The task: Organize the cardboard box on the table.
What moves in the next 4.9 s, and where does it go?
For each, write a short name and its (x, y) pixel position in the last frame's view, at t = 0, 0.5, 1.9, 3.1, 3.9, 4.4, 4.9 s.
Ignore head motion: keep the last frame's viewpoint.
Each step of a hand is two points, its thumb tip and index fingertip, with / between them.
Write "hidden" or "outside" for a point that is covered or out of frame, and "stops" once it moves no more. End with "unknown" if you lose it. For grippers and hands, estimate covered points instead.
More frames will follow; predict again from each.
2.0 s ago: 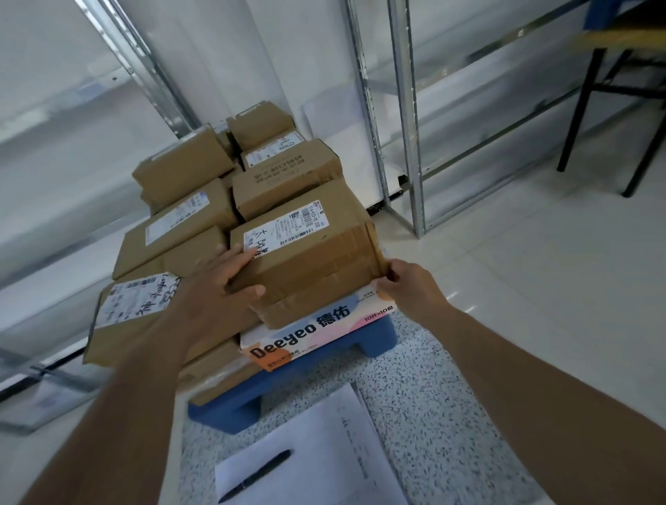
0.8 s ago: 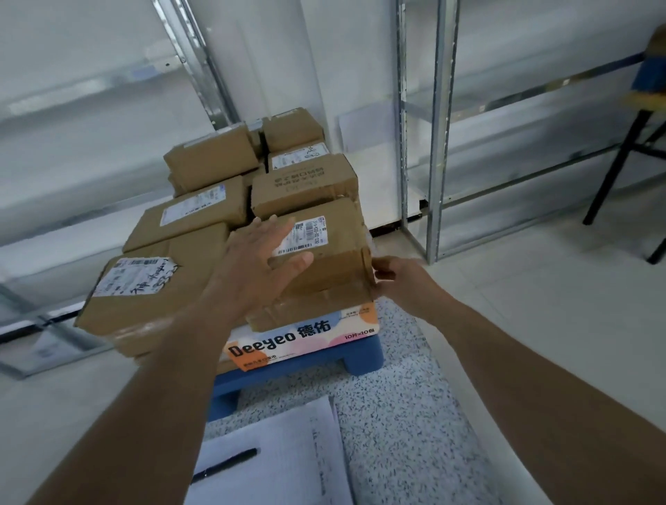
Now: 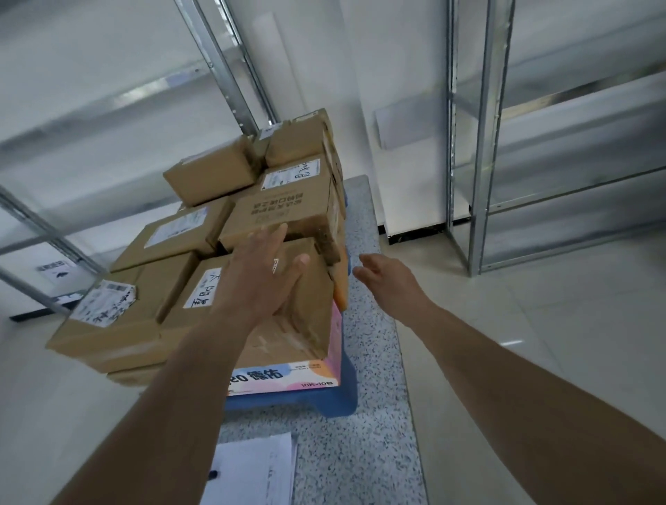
left hand: (302, 251)/(281, 218) (295, 237)/(277, 206) (308, 239)/(285, 220) (321, 179)/(302, 169) (311, 193)/(283, 185) (311, 189)/(280, 186) (312, 154)/(285, 142)
right hand: (355, 266)/(359, 268) (338, 232)/(332, 234) (330, 321)/(331, 310) (333, 211)/(333, 230) (333, 255)/(336, 270) (330, 254)/(332, 268) (349, 218)/(359, 219)

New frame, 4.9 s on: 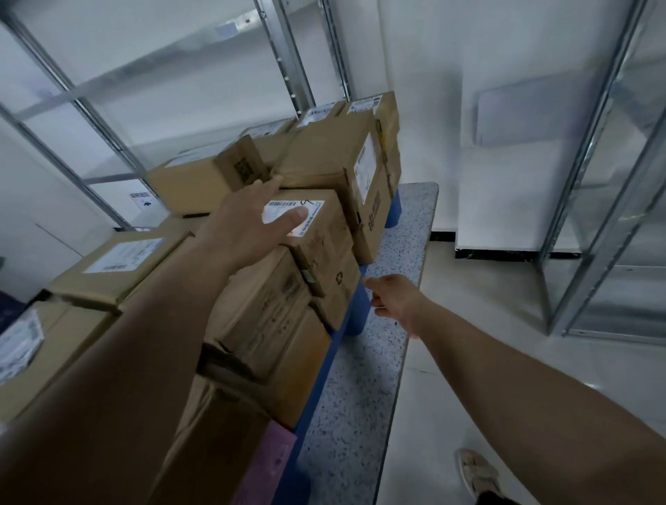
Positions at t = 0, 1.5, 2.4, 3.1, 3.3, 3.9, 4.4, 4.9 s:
left hand: (302, 205)/(278, 169) (344, 172)/(324, 150) (392, 100)/(374, 95) (379, 121)/(373, 113) (384, 116)/(373, 101) (367, 150)/(345, 132) (321, 190)/(327, 149) (317, 209)/(304, 201)
right hand: (363, 281)/(374, 291) (363, 240)/(362, 252) (400, 176)/(400, 188) (391, 177)/(388, 188) (390, 175)/(388, 184) (373, 187)/(373, 201) (336, 214)/(339, 217) (349, 228)/(340, 225)

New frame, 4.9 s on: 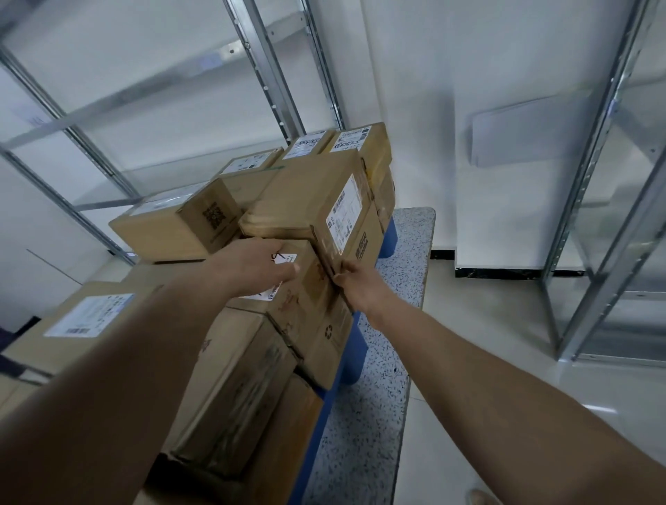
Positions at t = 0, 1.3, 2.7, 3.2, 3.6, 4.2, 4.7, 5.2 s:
left hand: (301, 262)/(288, 250) outside outside outside outside outside outside outside
right hand: (339, 276)/(329, 271) outside outside outside outside outside outside outside

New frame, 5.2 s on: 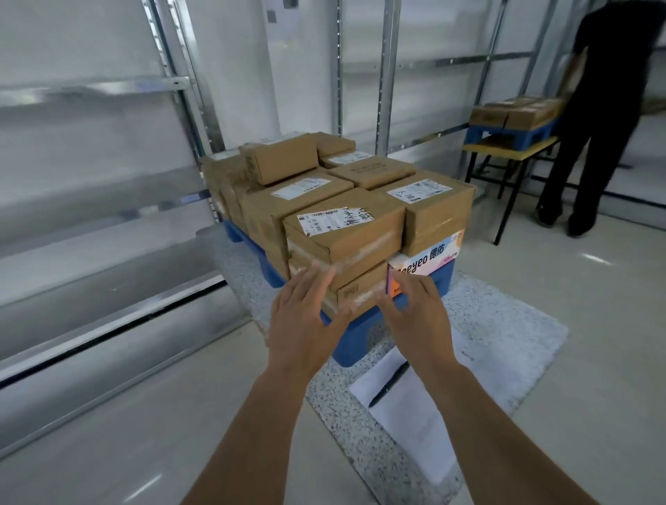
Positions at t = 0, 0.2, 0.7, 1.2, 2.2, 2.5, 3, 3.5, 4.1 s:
left hand: (351, 300)/(331, 262) (343, 298)/(326, 260) (344, 242)/(330, 211) (345, 221)/(339, 195) (286, 241)/(300, 202) (294, 238)/(315, 208) (300, 232)/(321, 210) (274, 229)/(305, 189) (276, 223)/(298, 196)
right hand: (379, 291)/(391, 277) (376, 286)/(387, 270) (382, 250)/(397, 234) (397, 247)/(416, 236) (324, 286)/(360, 280) (324, 284)/(349, 268) (333, 283)/(356, 268) (331, 291)/(360, 286) (322, 291)/(342, 285)

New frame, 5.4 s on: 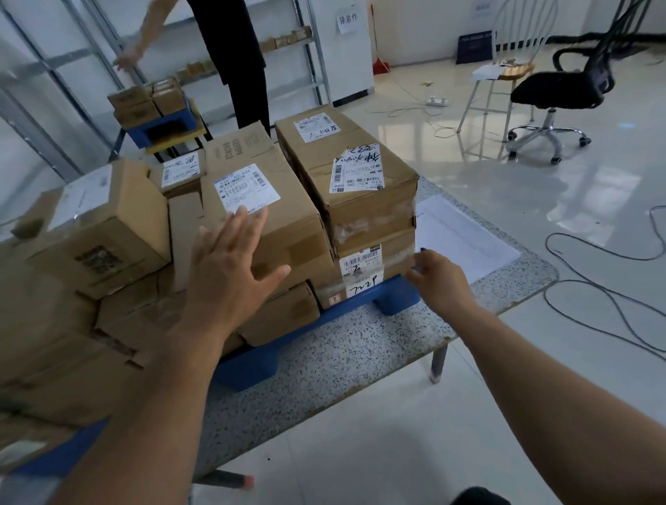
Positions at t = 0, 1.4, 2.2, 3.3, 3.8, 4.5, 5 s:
left hand: (286, 264)/(260, 202) (250, 336)/(249, 346) (157, 375)/(159, 375) (16, 389)/(33, 390) (25, 400)/(24, 398) outside outside
right hand: (408, 269)/(413, 268) (316, 307)/(330, 318) (242, 334)/(253, 342) (96, 364)/(110, 377) (96, 356)/(107, 360) outside/(14, 410) (58, 432)/(80, 429)

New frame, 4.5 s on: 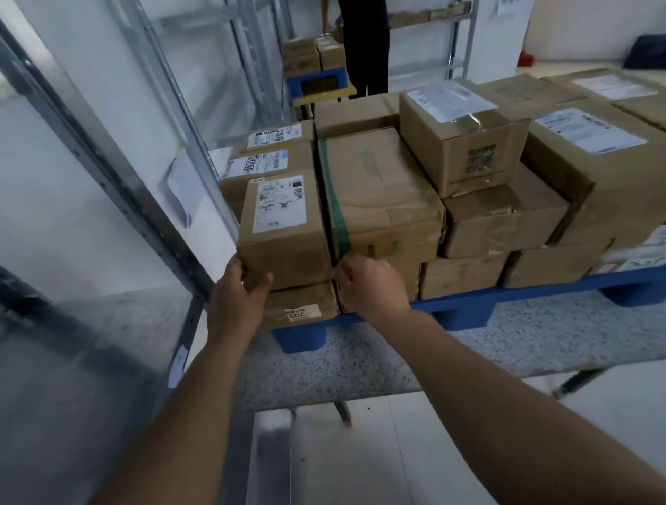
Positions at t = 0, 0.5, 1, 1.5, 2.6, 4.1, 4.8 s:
small cardboard box with QR code: (462, 135) (462, 135) (462, 135) (462, 135) (462, 135) (462, 135) (473, 126)
left hand: (269, 267)/(251, 252) (263, 308)/(236, 281) (266, 304)/(258, 286) (292, 330)/(280, 339) (464, 279)/(452, 287) (529, 217)/(516, 223) (458, 114)/(435, 108)
right hand: (338, 266)/(343, 273) (348, 305)/(354, 310) (335, 304)/(344, 313) (379, 307)/(386, 318) (522, 282)/(529, 290) (573, 218)/(584, 233) (538, 114)/(524, 111)

